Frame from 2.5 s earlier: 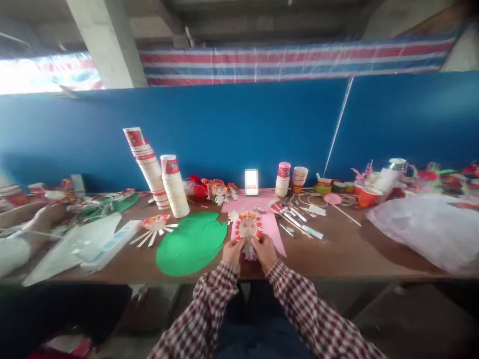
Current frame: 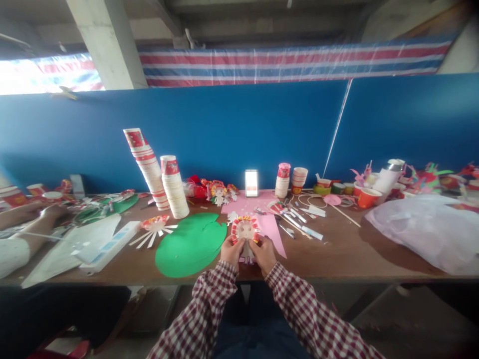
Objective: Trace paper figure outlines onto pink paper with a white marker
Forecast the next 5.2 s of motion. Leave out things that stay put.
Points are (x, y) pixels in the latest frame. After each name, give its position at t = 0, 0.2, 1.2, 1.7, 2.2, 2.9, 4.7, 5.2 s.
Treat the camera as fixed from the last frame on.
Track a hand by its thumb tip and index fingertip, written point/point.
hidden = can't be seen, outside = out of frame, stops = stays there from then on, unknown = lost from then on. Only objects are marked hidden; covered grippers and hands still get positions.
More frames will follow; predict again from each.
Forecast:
paper doll with red curly hair: (246, 236) (246, 237) (247, 237) (247, 238) (245, 239) (245, 240) (240, 244) (240, 244)
right hand: (249, 239)/(246, 238) (249, 240)/(247, 241) (249, 239)/(246, 239) (248, 240)/(246, 242) (247, 241)/(246, 243) (246, 242)/(246, 247) (289, 228)/(286, 226) (293, 224)/(291, 223)

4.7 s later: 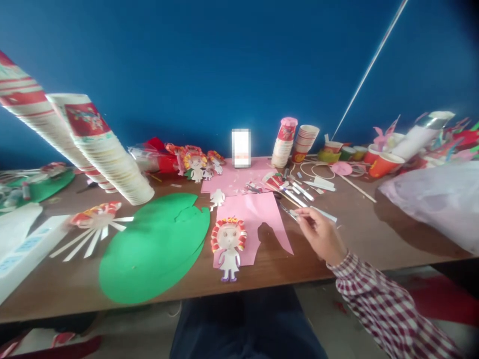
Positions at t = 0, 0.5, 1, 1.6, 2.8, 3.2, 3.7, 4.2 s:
white marker with purple tip: hidden hidden (293, 197) (293, 197) (291, 193) (290, 197) (254, 208) (250, 216)
thin wooden pencil: (293, 202) (297, 204) (293, 203) (295, 206) hidden hidden (301, 211) (301, 211)
right hand: (300, 218)/(295, 214) (302, 209)/(300, 206) (304, 213)/(298, 205) (307, 213)/(302, 213) (297, 198)/(295, 198) (290, 201)/(286, 197) (246, 213)/(246, 210) (242, 221)/(243, 224)

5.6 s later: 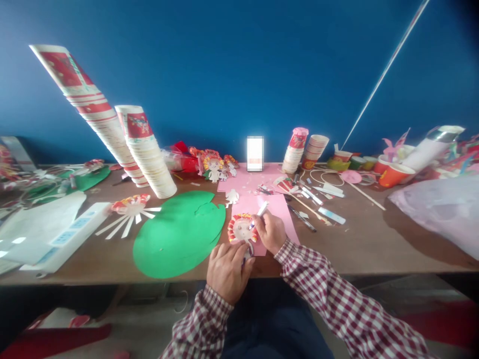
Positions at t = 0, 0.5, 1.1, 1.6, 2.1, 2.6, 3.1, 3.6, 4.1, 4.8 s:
white marker with purple tip: (260, 213) (259, 214) (259, 213) (258, 213) (258, 213) (255, 216) (250, 216) stops
right hand: (254, 215)/(255, 219) (254, 215)/(256, 218) (254, 215)/(255, 219) (253, 216)/(255, 219) (252, 216)/(255, 220) (249, 216)/(251, 220) (245, 218)/(247, 221) stops

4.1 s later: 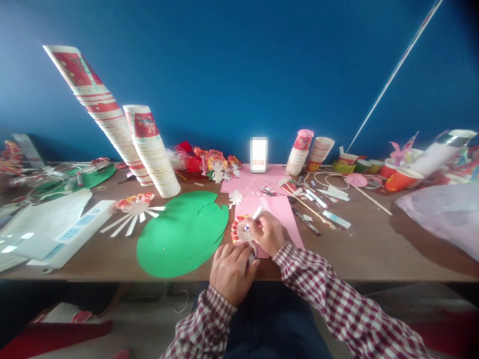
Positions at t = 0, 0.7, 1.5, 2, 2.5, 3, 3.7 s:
white marker with purple tip: (254, 217) (254, 217) (257, 216) (294, 223) (299, 225) (298, 225) (306, 227)
left hand: (256, 259)/(255, 250) (256, 259)/(255, 249) (255, 259)/(255, 249) (235, 243)/(239, 235) (241, 227)/(239, 217) (235, 217)/(232, 212) unknown
right hand: (248, 219)/(252, 223) (248, 220)/(251, 224) (251, 217)/(252, 220) (295, 220)/(285, 211) (301, 223)/(293, 219) (305, 223)/(295, 216) (253, 232)/(255, 217)

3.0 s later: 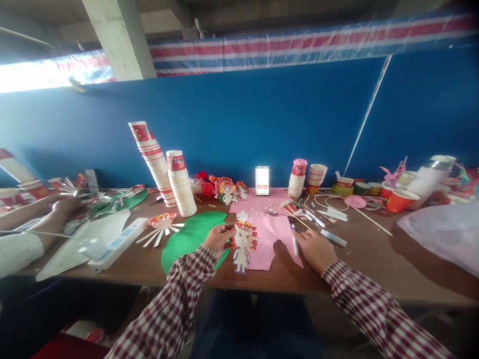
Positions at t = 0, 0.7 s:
right hand: (301, 239)/(292, 233) (252, 241)/(255, 230)

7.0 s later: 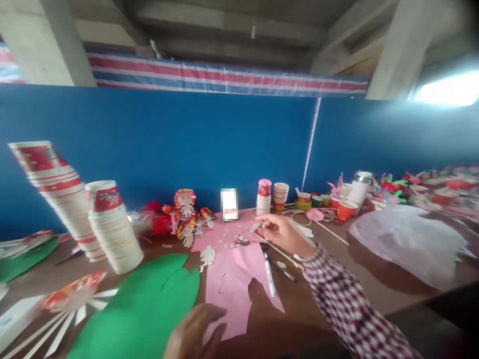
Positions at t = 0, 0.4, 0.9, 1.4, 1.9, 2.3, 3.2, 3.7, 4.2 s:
small white paper figure cutout: (207, 256) (207, 256) (207, 256) (206, 261) (210, 254) (226, 285) stops
left hand: (216, 315)/(221, 304) (243, 283)/(247, 273) (249, 300)/(251, 288) (251, 300)/(250, 289) (250, 297)/(249, 288) (262, 334)/(260, 321) (212, 337)/(214, 327) (210, 336)/(212, 325) (210, 332)/(214, 326)
right hand: (263, 228)/(260, 220) (271, 247)/(271, 244) (263, 261)/(260, 260) (207, 259)/(208, 248) (213, 245)/(211, 242) (227, 274)/(223, 268) (306, 263)/(304, 260) (277, 269)/(271, 269) (274, 269)/(271, 273)

